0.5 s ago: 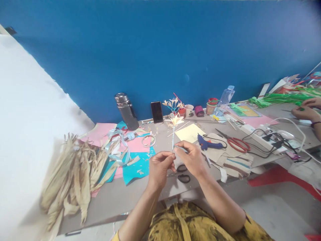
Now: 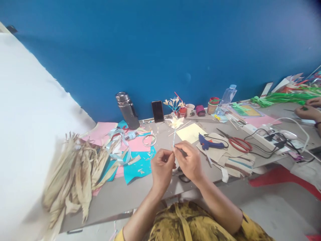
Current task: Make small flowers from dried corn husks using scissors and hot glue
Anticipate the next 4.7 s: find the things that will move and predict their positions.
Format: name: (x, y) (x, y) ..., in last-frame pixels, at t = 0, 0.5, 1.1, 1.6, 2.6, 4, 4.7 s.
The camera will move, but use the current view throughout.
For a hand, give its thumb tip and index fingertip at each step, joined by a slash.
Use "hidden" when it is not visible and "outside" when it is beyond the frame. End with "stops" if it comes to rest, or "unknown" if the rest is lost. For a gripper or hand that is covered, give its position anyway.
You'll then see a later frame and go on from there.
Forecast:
corn husk flower on a ribbon-wrapped stem: (175, 134) (178, 134) (176, 133) (178, 133) (166, 140) (151, 141) (153, 141)
left hand: (174, 153)/(173, 158) (173, 155)/(174, 159) (174, 154)/(173, 160) (177, 157)/(174, 159) (171, 156)/(171, 155) (164, 154)/(162, 156) (166, 156)/(165, 153)
right hand: (177, 148)/(174, 151) (177, 149)/(175, 151) (177, 151)/(173, 152) (176, 150)/(173, 152) (170, 159)/(170, 165) (168, 163)/(173, 159) (170, 160)/(170, 165)

